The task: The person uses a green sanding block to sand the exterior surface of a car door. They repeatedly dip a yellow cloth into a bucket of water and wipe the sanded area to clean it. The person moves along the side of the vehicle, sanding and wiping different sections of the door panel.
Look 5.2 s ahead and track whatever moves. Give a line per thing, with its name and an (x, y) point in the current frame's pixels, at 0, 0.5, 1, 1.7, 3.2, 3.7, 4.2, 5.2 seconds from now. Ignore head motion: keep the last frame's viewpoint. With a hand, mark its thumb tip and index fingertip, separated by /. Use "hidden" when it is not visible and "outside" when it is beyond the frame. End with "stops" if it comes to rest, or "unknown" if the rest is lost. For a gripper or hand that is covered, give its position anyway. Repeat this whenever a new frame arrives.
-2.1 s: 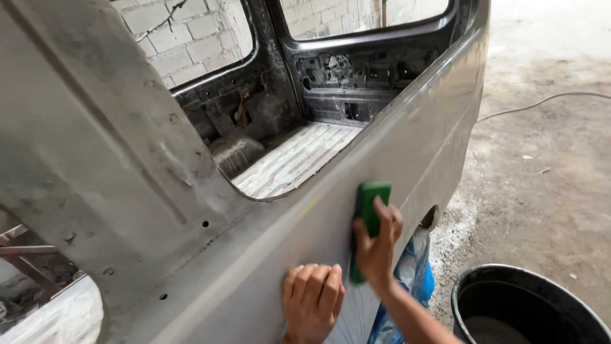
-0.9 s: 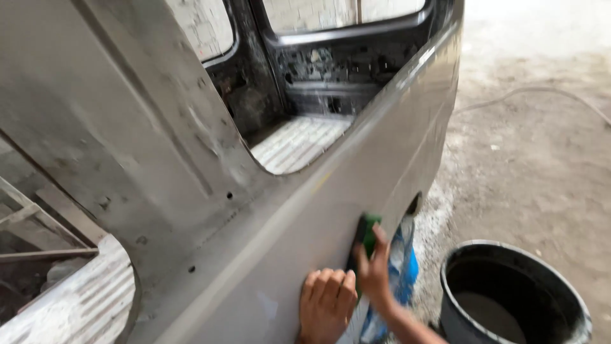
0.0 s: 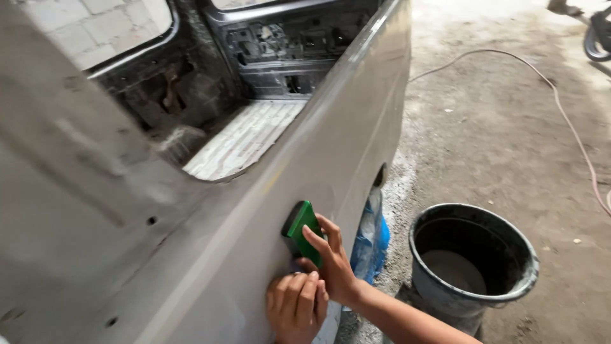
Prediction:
green sanding block with sandpaper: (305, 237) (370, 252) (467, 289) (448, 339) hidden (436, 277) (425, 277) (415, 246)
yellow and grey cloth: hidden (353, 233) (434, 268) hidden hidden hidden (444, 277) (394, 200)
left hand: (322, 284)/(315, 275) (357, 222)/(353, 220) (435, 261)/(425, 252) (435, 292)/(427, 285) unknown
right hand: (307, 252)/(311, 223) (369, 230)/(366, 219) (464, 266)/(465, 266) (449, 319)/(451, 324) unknown

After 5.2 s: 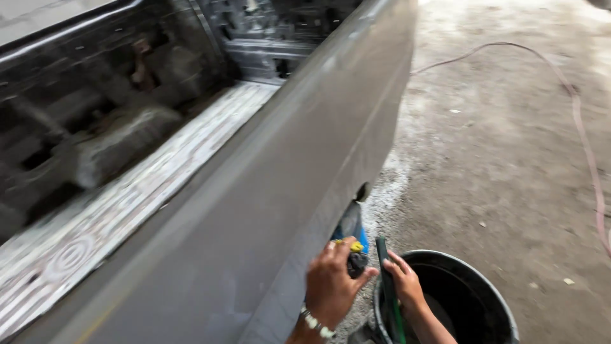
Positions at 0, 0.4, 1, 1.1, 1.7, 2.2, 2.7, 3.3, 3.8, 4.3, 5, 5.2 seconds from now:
green sanding block with sandpaper: (390, 290) (342, 272) (362, 282) (362, 283) (323, 329) (341, 323) (345, 339) (284, 291) (304, 221) (305, 213) (319, 172) (320, 172)
yellow and grey cloth: (354, 257) (215, 292) (193, 342) outside outside (285, 203) (284, 262) outside (181, 296) (267, 189) (271, 189) (262, 201)
left hand: (377, 274)/(353, 242) (217, 285)/(192, 257) (334, 133)/(338, 114) (329, 140)/(328, 124) outside (289, 228)/(290, 198) (284, 275)/(281, 252) outside (192, 312)/(186, 278) (261, 203)/(264, 178) (260, 206)/(278, 173) (260, 211)/(265, 185)
right hand: (389, 267)/(385, 256) (341, 249)/(347, 224) (356, 257)/(360, 234) (356, 257)/(360, 234) (312, 301)/(314, 274) (336, 304)/(340, 278) (338, 309)/(341, 285) (278, 291)/(295, 255) (297, 214)/(312, 190) (304, 200)/(319, 179) (310, 168)/(324, 146) (306, 187)/(332, 158)

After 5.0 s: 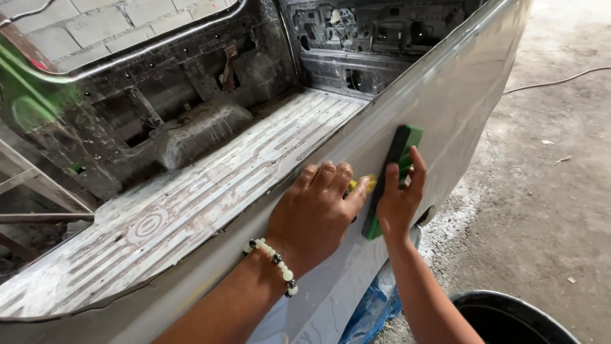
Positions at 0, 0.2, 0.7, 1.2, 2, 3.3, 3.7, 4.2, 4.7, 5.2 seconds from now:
green sanding block with sandpaper: (392, 182) (392, 181) (379, 208) (384, 193) (377, 220) (365, 216) (367, 211) (368, 203) stops
yellow and grey cloth: (355, 189) (345, 199) (344, 203) (348, 201) (348, 214) (348, 202) (352, 206) (354, 208) (355, 208) (360, 211)
left hand: (343, 203)/(364, 175) (341, 207)/(350, 184) (341, 211)/(350, 185) (347, 214)/(366, 165) (344, 214)/(347, 175) (347, 214)/(349, 174) (352, 214)/(350, 178) (352, 216)/(355, 183) (353, 220)/(354, 183) (361, 220)/(360, 185)
right hand: (383, 176)/(402, 157) (375, 194)/(407, 169) (360, 240)/(385, 211) (365, 226)/(387, 198) (363, 262)/(388, 225) (362, 253)/(377, 219) (349, 246)/(383, 217) (356, 237)/(382, 203) (348, 235)/(380, 202) (363, 229)/(381, 205)

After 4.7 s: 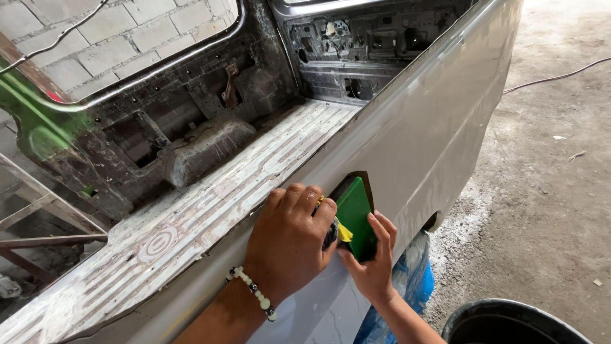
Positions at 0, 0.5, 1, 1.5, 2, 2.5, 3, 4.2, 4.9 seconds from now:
green sanding block with sandpaper: (354, 218) (355, 221) (368, 215) (351, 227) outside outside (310, 319) outside (296, 314)
yellow and grey cloth: (334, 229) (339, 233) (252, 341) outside outside outside outside outside outside
left hand: (333, 241)/(330, 204) (341, 241)/(336, 205) (258, 338)/(254, 326) outside outside outside outside outside outside
right hand: (338, 252)/(368, 217) (352, 246)/(367, 221) (359, 234)/(377, 212) (332, 246)/(356, 221) outside outside outside/(313, 319) outside/(301, 341) (313, 334)/(326, 306)

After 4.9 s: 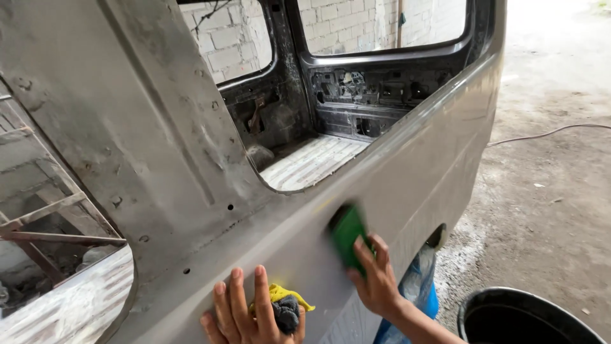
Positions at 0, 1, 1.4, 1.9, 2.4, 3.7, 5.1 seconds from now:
green sanding block with sandpaper: (350, 241) (384, 183) (390, 177) (409, 182) (353, 218) (362, 231) (365, 275)
yellow and grey cloth: (284, 309) (383, 194) (385, 188) (387, 197) (335, 248) (252, 337) (360, 208)
left hand: (292, 297)/(258, 273) (384, 194)/(372, 158) (385, 190)/(379, 155) (384, 198)/(389, 168) (330, 249)/(335, 234) (253, 334)/(245, 317) (359, 202)/(361, 194)
right hand: (361, 256)/(373, 231) (389, 197)/(400, 174) (389, 197)/(398, 175) (400, 191)/(416, 175) (369, 226)/(381, 206) (337, 270)/(344, 248) (355, 295)/(368, 263)

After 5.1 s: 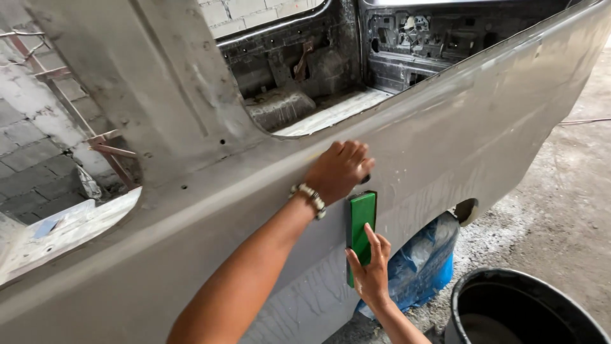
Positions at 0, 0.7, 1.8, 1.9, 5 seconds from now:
green sanding block with sandpaper: (361, 237) (260, 313) (263, 281) (301, 275) hidden
yellow and grey cloth: (361, 174) outside (229, 300) (242, 288) hidden
left hand: (361, 168)/(365, 160) outside/(129, 340) (235, 290)/(228, 269) (246, 286)/(241, 262) unknown
right hand: (348, 252)/(366, 227) (250, 337)/(265, 307) (256, 309)/(264, 281) (287, 293)/(306, 267) unknown

